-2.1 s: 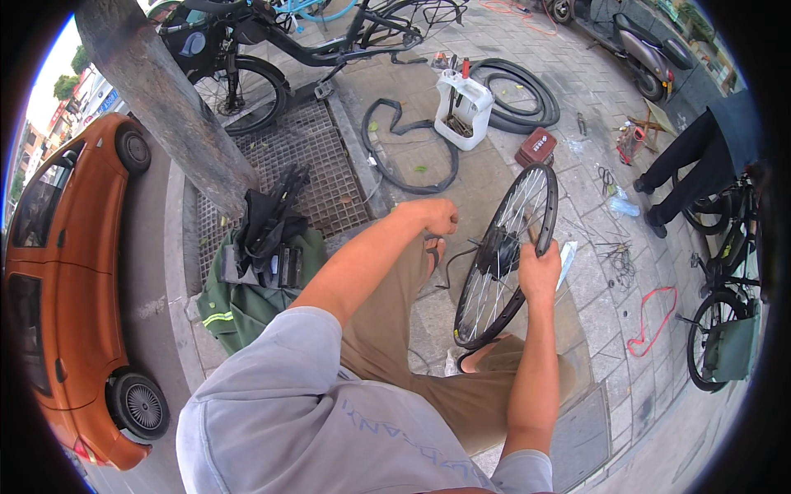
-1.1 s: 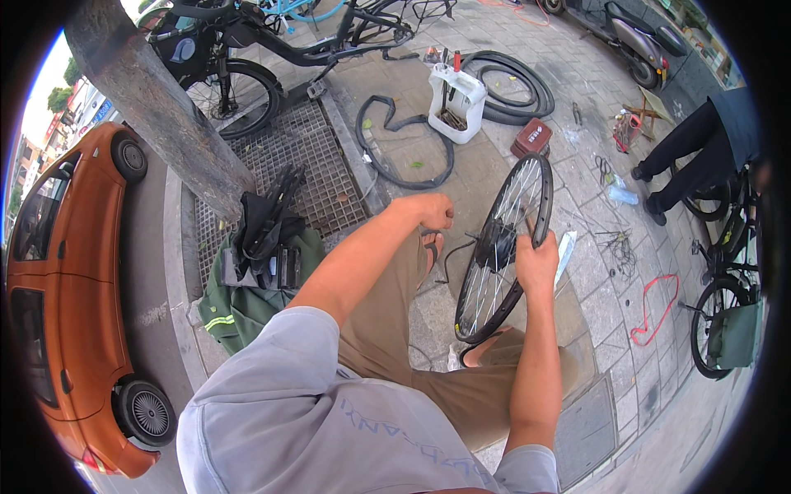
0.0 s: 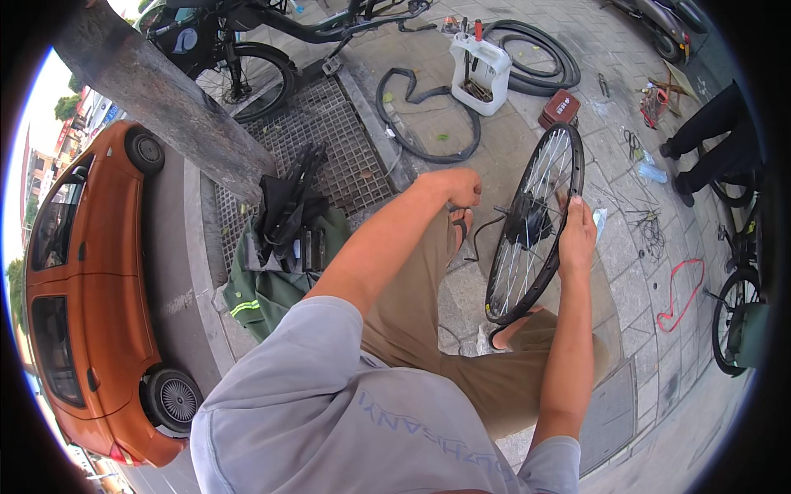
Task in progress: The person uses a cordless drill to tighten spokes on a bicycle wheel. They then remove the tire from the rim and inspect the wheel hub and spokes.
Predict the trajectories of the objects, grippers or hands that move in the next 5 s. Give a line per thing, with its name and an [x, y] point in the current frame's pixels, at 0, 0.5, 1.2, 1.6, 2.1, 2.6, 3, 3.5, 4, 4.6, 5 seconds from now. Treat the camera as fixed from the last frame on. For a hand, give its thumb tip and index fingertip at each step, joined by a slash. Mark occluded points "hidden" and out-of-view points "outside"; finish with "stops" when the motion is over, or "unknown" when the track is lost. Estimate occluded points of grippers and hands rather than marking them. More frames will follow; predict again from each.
black spoked bicycle wheel with hub motor: [533, 222] [534, 223] [541, 227] [543, 230] [543, 229] [540, 224] [537, 221] [530, 214] [525, 218] [539, 213] [548, 216]
left hand: [477, 203]/[476, 196] [475, 203]/[475, 195] [473, 200]/[473, 191] [472, 197]/[471, 189] [478, 201]/[479, 191] [475, 198]/[476, 189] [472, 194]/[474, 183] [504, 173]/[507, 156] [540, 183]/[534, 182] [568, 207]/[568, 203] [560, 202]/[566, 197]
right hand: [576, 198]/[563, 199] [575, 200]/[562, 201] [575, 203]/[563, 199] [566, 220]/[557, 204] [571, 219]/[565, 210] [558, 212]/[552, 215] [541, 227]/[543, 206] [557, 221]/[556, 202] [560, 223]/[567, 218] [570, 237]/[572, 249] [563, 235]/[564, 248]

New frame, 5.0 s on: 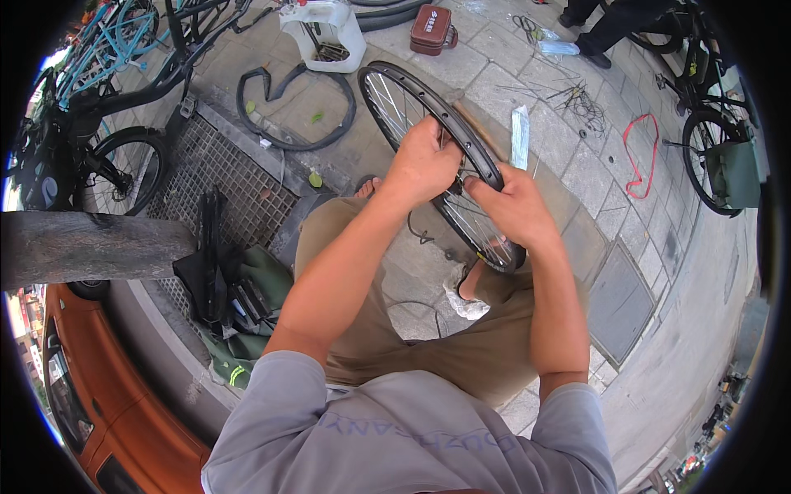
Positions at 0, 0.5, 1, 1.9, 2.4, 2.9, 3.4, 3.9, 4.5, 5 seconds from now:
left hand: [453, 144]/[460, 132] [430, 112]/[445, 119] [425, 117]/[437, 123] [442, 147]/[437, 123] [445, 150]/[436, 122] [446, 148]/[438, 125] [460, 148]/[454, 125] [463, 146]/[458, 124] [464, 144]/[457, 122] [444, 139]/[439, 120]
right hand: [471, 184]/[479, 195] [458, 185]/[466, 196] [457, 192]/[462, 199] [454, 193]/[463, 200] [452, 193]/[461, 200] [454, 195]/[458, 201] [459, 190]/[466, 196] [461, 188]/[466, 193] [460, 187]/[468, 195] [452, 185]/[458, 191]

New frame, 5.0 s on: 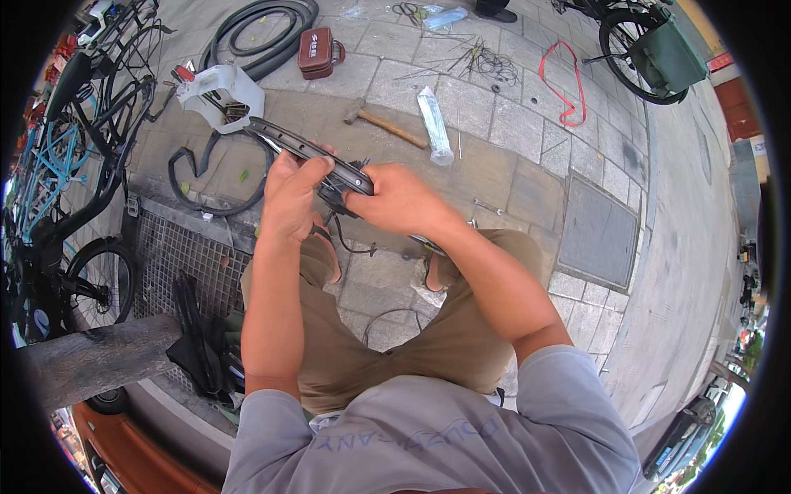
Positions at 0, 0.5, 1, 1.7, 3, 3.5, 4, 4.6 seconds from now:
black spoked bicycle wheel with hub motor: [340, 183] [351, 178] [346, 188] [345, 185] [445, 138] [525, 113] [494, 169] [492, 168]
left hand: [326, 161]/[318, 144] [333, 146]/[327, 136] [347, 158]/[348, 153] [346, 156]/[348, 152] [354, 133]/[345, 125] [368, 162]/[354, 144] [382, 184]/[364, 160] [393, 231]/[389, 200]
right hand: [350, 198]/[362, 200] [357, 185]/[368, 192] [364, 195]/[379, 202] [367, 193]/[377, 199] [497, 113]/[507, 125] [538, 126]/[549, 128] [440, 202]/[451, 205] [456, 197]/[459, 183]

